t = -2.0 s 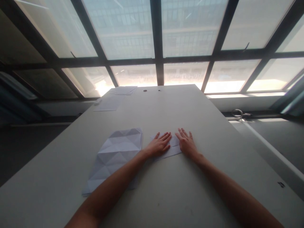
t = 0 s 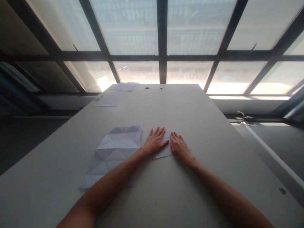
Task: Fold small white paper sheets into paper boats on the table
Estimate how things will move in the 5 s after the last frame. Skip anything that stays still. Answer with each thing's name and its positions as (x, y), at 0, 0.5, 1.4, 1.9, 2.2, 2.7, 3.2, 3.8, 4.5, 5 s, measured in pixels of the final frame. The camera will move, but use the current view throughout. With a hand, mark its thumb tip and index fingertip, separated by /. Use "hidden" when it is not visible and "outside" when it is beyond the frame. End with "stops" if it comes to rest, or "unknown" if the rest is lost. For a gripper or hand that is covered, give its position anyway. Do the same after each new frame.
left hand: (169, 141)/(166, 130) (167, 140)/(169, 133) (169, 143)/(169, 133) (170, 147)/(169, 133) (169, 144)/(168, 133) (168, 139)/(169, 134) (168, 143)/(170, 142) (168, 148)/(168, 149) (169, 151)/(166, 153) (170, 147)/(172, 147)
right hand: (172, 143)/(170, 134) (171, 143)/(169, 134) (170, 143)/(168, 139) (173, 144)/(167, 137) (173, 144)/(167, 136) (173, 144)/(168, 136) (173, 144)/(169, 136) (175, 143)/(171, 135) (176, 144)/(172, 134) (178, 139)/(175, 132)

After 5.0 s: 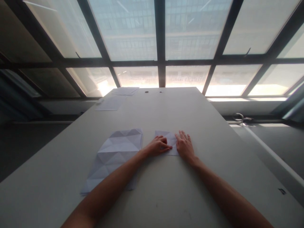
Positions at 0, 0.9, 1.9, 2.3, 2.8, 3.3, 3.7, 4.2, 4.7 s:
small folded white paper: (171, 143) (166, 143) (169, 145) (171, 145) (171, 145) (165, 144) stops
left hand: (171, 149)/(172, 150) (161, 137)/(158, 129) (167, 142)/(171, 135) (170, 147)/(174, 143) (169, 146)/(173, 146) (168, 145)/(170, 138) (169, 145)/(166, 134) (166, 141)/(159, 130) (166, 141)/(162, 131)
right hand: (178, 141)/(175, 134) (171, 145)/(171, 138) (172, 143)/(170, 137) (174, 143)/(171, 137) (174, 143)/(171, 140) (170, 145)/(168, 145) (171, 145)/(170, 136) (171, 145)/(172, 136) (174, 143)/(176, 135)

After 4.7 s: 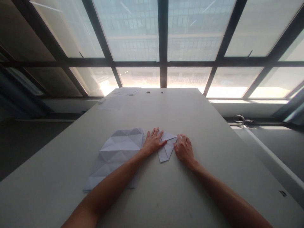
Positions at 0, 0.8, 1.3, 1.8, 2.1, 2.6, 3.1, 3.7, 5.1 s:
small folded white paper: (166, 145) (174, 143) (174, 142) (173, 142) (173, 140) stops
left hand: (167, 141)/(163, 131) (172, 154)/(174, 143) (172, 151)/(175, 143) (168, 140)/(170, 137) (165, 139)/(170, 135) (169, 145)/(176, 140) (172, 149)/(171, 137) (167, 143)/(164, 133) (171, 147)/(173, 138)
right hand: (175, 143)/(177, 135) (182, 143)/(175, 138) (176, 141)/(175, 142) (176, 143)/(173, 140) (180, 141)/(178, 135) (175, 144)/(172, 138) (176, 143)/(179, 136) (182, 141)/(185, 134) (175, 145)/(175, 136)

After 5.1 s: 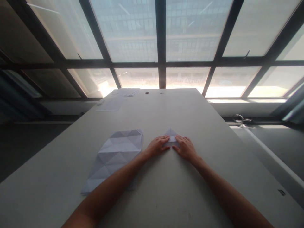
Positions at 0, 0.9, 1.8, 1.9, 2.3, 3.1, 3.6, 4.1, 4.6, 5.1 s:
left hand: (170, 148)/(172, 138) (164, 143)/(168, 138) (162, 139)/(161, 133) (163, 140)/(163, 134) (165, 142)/(166, 134) (165, 139)/(165, 137) (160, 132)/(162, 133) (164, 138)/(163, 136) (165, 139)/(164, 139) (165, 140)/(166, 139)
right hand: (174, 146)/(174, 137) (180, 145)/(175, 138) (178, 141)/(180, 136) (178, 141)/(178, 136) (176, 142)/(177, 134) (178, 141)/(176, 129) (183, 136)/(180, 136) stops

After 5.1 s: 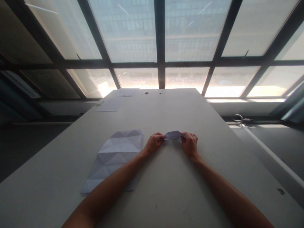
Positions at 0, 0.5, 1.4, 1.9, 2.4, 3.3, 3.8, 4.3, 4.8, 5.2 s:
small folded white paper: (173, 136) (172, 136) (171, 137) (172, 135) (171, 134) (172, 133) (172, 132) (173, 132) (175, 140) (174, 143)
left hand: (165, 140)/(166, 139) (161, 136)/(162, 134) (165, 138)/(167, 136) (161, 137)/(163, 134) (161, 136)/(163, 133) (161, 136)/(163, 133) (162, 137)/(163, 133) (162, 136)/(163, 134) (167, 146)/(171, 138) (169, 149)/(176, 144)
right hand: (183, 136)/(180, 135) (182, 137)/(180, 135) (179, 138)/(178, 137) (189, 130)/(187, 131) (183, 138)/(183, 136) (182, 141)/(181, 140) (186, 133)/(189, 130) (184, 134)/(184, 137) (186, 133)/(185, 131) (186, 137)/(185, 136)

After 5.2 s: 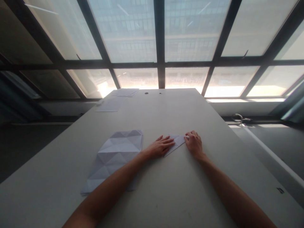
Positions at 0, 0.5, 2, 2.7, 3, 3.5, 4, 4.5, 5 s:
left hand: (169, 149)/(176, 144) (171, 153)/(175, 140) (170, 148)/(172, 138) (170, 151)/(174, 140) (170, 151)/(174, 140) (170, 151)/(174, 141) (172, 154)/(175, 141) (171, 150)/(166, 135) (170, 145)/(172, 135)
right hand: (186, 137)/(185, 136) (173, 143)/(171, 136) (168, 152)/(169, 136) (177, 145)/(171, 136) (175, 143)/(172, 135) (179, 138)/(180, 131) (172, 142)/(172, 134) (177, 140)/(179, 132) (177, 140)/(179, 132)

